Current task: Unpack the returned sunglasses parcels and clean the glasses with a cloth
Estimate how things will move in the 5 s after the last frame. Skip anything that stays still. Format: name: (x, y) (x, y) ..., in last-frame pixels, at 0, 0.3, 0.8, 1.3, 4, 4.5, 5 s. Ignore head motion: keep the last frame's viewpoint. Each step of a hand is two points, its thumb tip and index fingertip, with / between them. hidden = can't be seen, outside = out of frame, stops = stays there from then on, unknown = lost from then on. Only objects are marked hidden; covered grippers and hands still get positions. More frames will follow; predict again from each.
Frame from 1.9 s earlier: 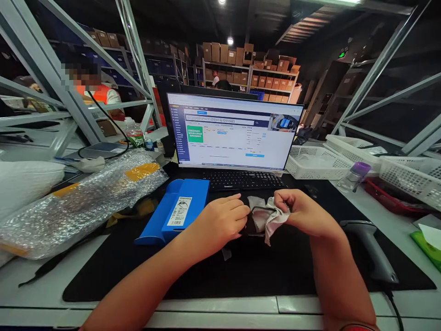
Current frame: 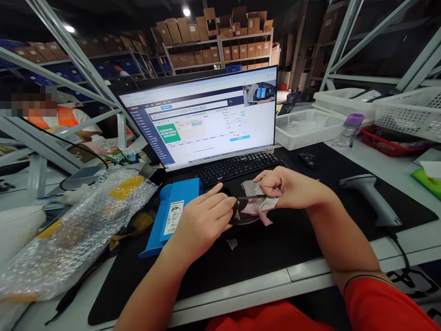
black sunglasses: (245, 211) (240, 208) (239, 195) (219, 179) (234, 178) (232, 197) (231, 195)
pale cleaning cloth: (263, 208) (252, 212) (269, 163) (241, 188) hidden (245, 193) (246, 195)
left hand: (233, 212)/(232, 214) (239, 215)/(235, 215) (233, 207)/(225, 208) (223, 194)/(213, 193) (221, 204)/(226, 214) (235, 205)/(232, 207) (232, 205)/(235, 208)
right hand: (259, 208)/(281, 193) (247, 210)/(268, 198) (268, 152)/(289, 158) (245, 173)/(256, 181) unknown

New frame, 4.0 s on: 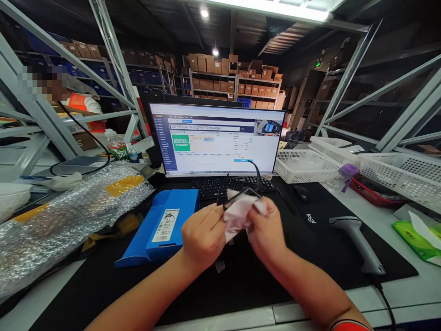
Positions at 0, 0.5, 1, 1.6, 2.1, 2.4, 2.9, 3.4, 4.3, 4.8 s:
black sunglasses: (241, 195) (237, 212) (235, 210) (236, 207) (236, 201) (253, 220) (244, 232) (247, 230) (242, 209) (228, 190)
pale cleaning cloth: hidden (264, 210) (278, 211) (297, 212) (306, 191) (313, 204) (252, 231) (270, 227) (269, 191) (227, 222)
left hand: (225, 216)/(228, 228) (238, 220)/(235, 222) (235, 220)/(237, 223) (238, 220)/(234, 224) (234, 214)/(231, 215) (246, 236)/(240, 228) (242, 233)/(237, 236) (242, 235)/(240, 230) (237, 221)/(230, 215) (214, 205)/(218, 207)

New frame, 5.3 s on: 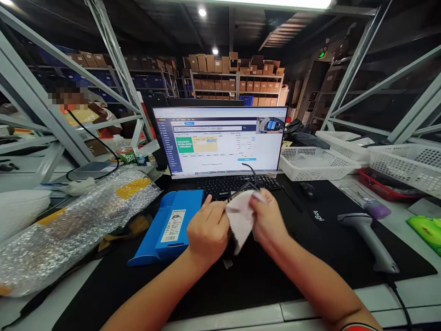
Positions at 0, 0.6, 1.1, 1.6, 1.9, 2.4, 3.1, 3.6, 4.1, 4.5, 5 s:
black sunglasses: (241, 191) (237, 195) (226, 188) (223, 187) (217, 185) (213, 185) (216, 188) (247, 180) (244, 196) (247, 196) (236, 188)
pale cleaning cloth: (240, 216) (271, 190) (303, 192) (276, 199) stops
left hand: (231, 212)/(233, 214) (233, 208)/(228, 207) (226, 203)/(221, 202) (226, 199)/(223, 194) (226, 202)/(223, 194) (211, 190)/(217, 190) (206, 185)/(217, 191) (231, 214)/(231, 207) (223, 199)/(224, 195) (233, 209)/(232, 201) (227, 192)/(229, 194)
right hand: (244, 199)/(262, 208) (271, 178)/(293, 186) (299, 183)/(298, 182) (264, 202)/(261, 197) (248, 212)/(235, 197) (245, 209)/(243, 208) (247, 206)/(246, 208) (273, 182)/(267, 180) (264, 189)/(261, 193) (263, 191)/(265, 196) (256, 199)/(262, 200)

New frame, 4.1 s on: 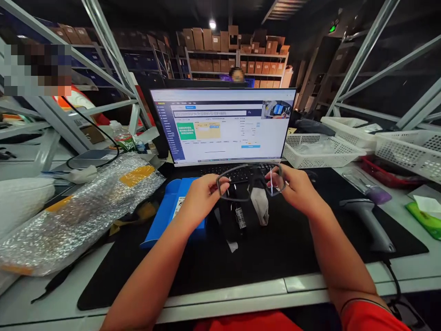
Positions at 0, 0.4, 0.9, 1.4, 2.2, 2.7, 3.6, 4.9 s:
black sunglasses: (251, 182) (254, 183) (245, 174) (246, 172) (266, 154) (263, 161) (270, 148) (240, 215)
small translucent scrap: (233, 246) (233, 246) (233, 246) (233, 246) (233, 246) (229, 231) (222, 199) (210, 214)
left hand: (230, 185)/(231, 182) (242, 195)/(240, 187) (236, 178)/(237, 180) (231, 179)/(232, 192) (212, 245)/(222, 232) (221, 222)/(229, 221) (220, 203)/(220, 202) (205, 211)/(203, 213)
right hand: (272, 175)/(269, 179) (271, 177)/(272, 182) (263, 185)/(269, 187) (267, 185)/(269, 190) (279, 171)/(281, 174) (281, 179)/(281, 182) (280, 172)/(279, 174) (257, 198)/(254, 199)

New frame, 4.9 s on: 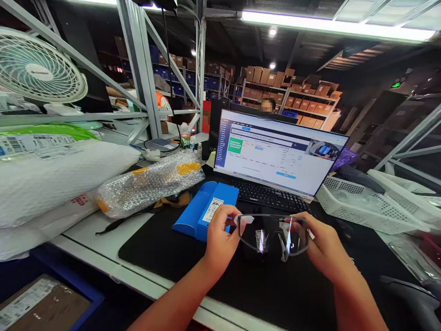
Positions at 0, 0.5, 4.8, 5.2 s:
black sunglasses: (273, 234) (278, 248) (279, 220) (281, 219)
left hand: (245, 217)/(241, 218) (255, 245)/(247, 248) (275, 218)/(267, 207) (281, 221)/(273, 205)
right hand: (293, 225)/(287, 225) (289, 235)/(287, 237) unknown

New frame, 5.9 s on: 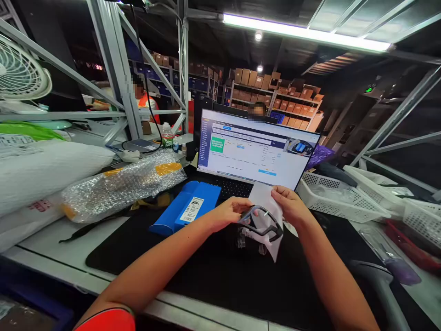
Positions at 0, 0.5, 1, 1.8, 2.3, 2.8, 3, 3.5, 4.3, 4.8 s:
black sunglasses: (260, 223) (257, 207) (283, 190) (258, 202) (264, 198) (287, 214) (278, 227) (263, 223) (255, 222) (256, 231)
white tissue sheet: (267, 216) (256, 200) (244, 201) (237, 219) (237, 221) (236, 210) (235, 209) (229, 205) (217, 204) (220, 216)
left hand: (255, 223)/(257, 215) (249, 205)/(252, 197) (238, 198)/(236, 193) (229, 246)/(238, 232) (235, 240)/(234, 244) (238, 223)/(235, 232) (234, 226)/(234, 233) (236, 219)/(236, 232) (230, 222)/(231, 230) (240, 206)/(238, 203)
right hand: (269, 192)/(268, 197) (273, 216)/(269, 206) (302, 197)/(300, 194) (272, 202)/(271, 203) (278, 201)/(279, 201) (308, 216)/(306, 212) (300, 223)/(294, 221) (284, 224)/(280, 221) (274, 224)/(270, 221) (274, 225)/(267, 225)

